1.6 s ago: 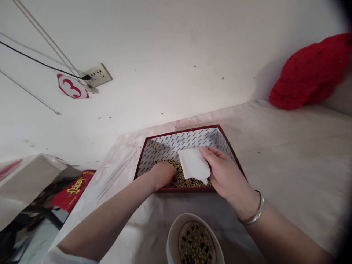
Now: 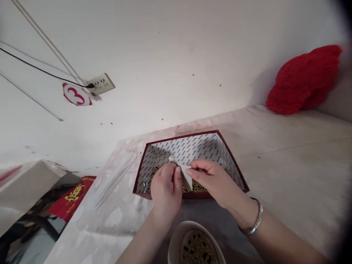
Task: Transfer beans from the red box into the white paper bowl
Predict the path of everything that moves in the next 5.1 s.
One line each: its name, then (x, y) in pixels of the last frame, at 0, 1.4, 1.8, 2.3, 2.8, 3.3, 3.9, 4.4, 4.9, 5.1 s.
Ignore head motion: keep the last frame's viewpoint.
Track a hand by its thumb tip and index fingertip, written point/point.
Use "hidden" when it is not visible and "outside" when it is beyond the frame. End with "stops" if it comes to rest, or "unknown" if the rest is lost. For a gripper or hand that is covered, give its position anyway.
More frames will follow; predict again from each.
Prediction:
white paper tissue: (185, 175) (190, 168) (190, 168) (190, 173) (189, 180) (186, 172) (188, 168) (190, 167) (189, 168) (190, 172)
left hand: (178, 168)/(179, 177) (169, 182)/(170, 181) (172, 185)/(168, 181) (181, 179)/(185, 173) (181, 173)/(184, 167) (181, 206)/(185, 208) (163, 178)/(166, 179) (172, 190)/(171, 187) (171, 168)/(172, 169) (181, 174)/(183, 172)
right hand: (188, 171)/(189, 179) (195, 158)/(197, 165) (195, 158)/(196, 164) (192, 164)/(194, 171) (189, 168)/(193, 177) (191, 163)/(192, 169) (194, 159)/(194, 163) (196, 157)/(197, 162) (194, 159)/(196, 165) (192, 164)/(195, 168)

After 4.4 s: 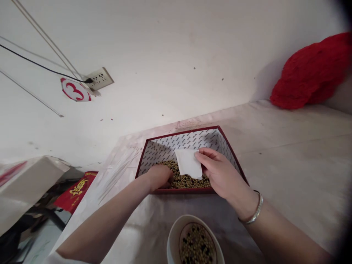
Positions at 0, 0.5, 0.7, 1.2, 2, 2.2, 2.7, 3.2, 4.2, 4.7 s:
white paper tissue: (189, 163) (188, 164) (189, 167) (192, 173) (187, 166) (188, 164) (187, 164) (189, 167) (185, 168) (189, 163)
left hand: (171, 186)/(170, 183) (170, 164)/(171, 165) (180, 170)/(182, 168) (184, 169)/(187, 170) (172, 187)/(174, 188) (168, 176)/(170, 176) (167, 181)/(169, 182) (183, 171)/(182, 176) (194, 224)/(188, 227) (166, 173)/(168, 174)
right hand: (195, 153)/(196, 158) (193, 155)/(195, 161) (191, 160)/(194, 164) (191, 161)/(193, 169) (192, 156)/(193, 161) (193, 155)/(193, 158) (194, 156)/(196, 162) (191, 160)/(192, 166) (191, 159)/(192, 165) (195, 152)/(196, 158)

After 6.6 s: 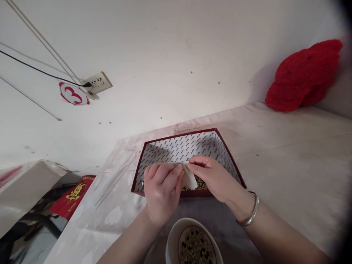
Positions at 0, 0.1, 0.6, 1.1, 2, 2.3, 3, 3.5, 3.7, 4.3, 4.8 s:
white paper tissue: (188, 177) (188, 177) (187, 178) (183, 170) (189, 163) (188, 164) (191, 179) (191, 179) (190, 179) (189, 176) (184, 170)
left hand: (179, 172)/(183, 168) (179, 171)/(182, 167) (179, 172)/(182, 168) (176, 194)/(177, 199) (167, 184)/(167, 181) (167, 180)/(164, 177) (182, 173)/(184, 157) (182, 170)/(185, 165) (182, 169)/(184, 163) (181, 170)/(184, 168) (197, 234)/(198, 236)
right hand: (187, 164)/(187, 173) (187, 165)/(189, 174) (186, 166)/(187, 176) (189, 163)/(190, 169) (195, 154)/(196, 158) (195, 154)/(196, 159) (187, 166)/(189, 171) (187, 166)/(190, 172) (187, 166)/(189, 172) (188, 164)/(190, 172) (189, 162)/(190, 165)

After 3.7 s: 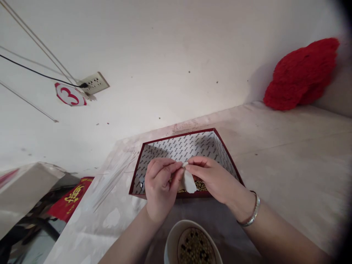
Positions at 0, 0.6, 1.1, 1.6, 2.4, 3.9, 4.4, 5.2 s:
white paper tissue: (189, 180) (188, 177) (182, 172) (186, 164) (186, 166) (180, 172) (180, 172) (184, 166)
left hand: (180, 170)/(182, 165) (179, 172)/(182, 170) (196, 238)/(197, 240) (162, 178)/(164, 179) (163, 188)/(161, 182) (176, 200)/(177, 209) unknown
right hand: (185, 168)/(187, 173) (186, 166)/(188, 173) (188, 163)/(189, 166) (193, 154)/(194, 158) (192, 155)/(195, 161) (186, 162)/(187, 169) (184, 163)/(186, 168) (190, 155)/(192, 159)

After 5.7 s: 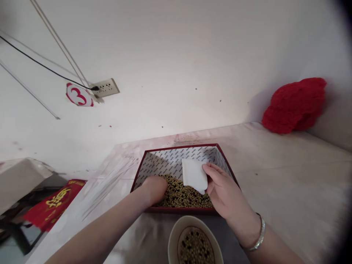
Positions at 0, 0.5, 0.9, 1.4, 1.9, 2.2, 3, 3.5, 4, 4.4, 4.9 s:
white paper tissue: (194, 175) (195, 175) (194, 186) (192, 189) (188, 182) (189, 181) (190, 178) (190, 178) (189, 179) (194, 192) (194, 191)
left hand: (167, 195)/(164, 190) (164, 188)/(163, 190) (183, 183)/(185, 186) (183, 183)/(186, 187) (194, 242)/(193, 243) (167, 187)/(168, 187) (165, 199)/(166, 196) (168, 196)/(165, 195) (170, 178)/(165, 183) (189, 183)/(191, 181) (187, 183)/(190, 177)
right hand: (203, 165)/(204, 167) (203, 165)/(203, 167) (192, 175)/(195, 182) (191, 178)/(194, 186) (194, 173)/(195, 180) (194, 172)/(194, 177) (197, 170)/(198, 174) (197, 170)/(197, 174) (197, 170)/(195, 173) (191, 179)/(192, 183) (192, 177)/(193, 181)

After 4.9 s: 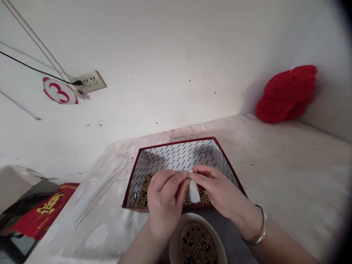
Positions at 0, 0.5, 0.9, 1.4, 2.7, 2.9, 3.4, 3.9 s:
white paper tissue: (193, 189) (191, 191) (192, 190) (190, 192) (189, 176) stops
left hand: (185, 181)/(188, 175) (184, 181)/(184, 181) (185, 182)/(187, 176) (181, 180)/(183, 174) (164, 185)/(165, 186) (166, 191)/(164, 191) (164, 197)/(161, 193) (164, 200)/(162, 196)
right hand: (190, 174)/(191, 178) (188, 177)/(193, 185) (190, 175)/(191, 181) (187, 177)/(192, 186) (195, 166)/(195, 170) stops

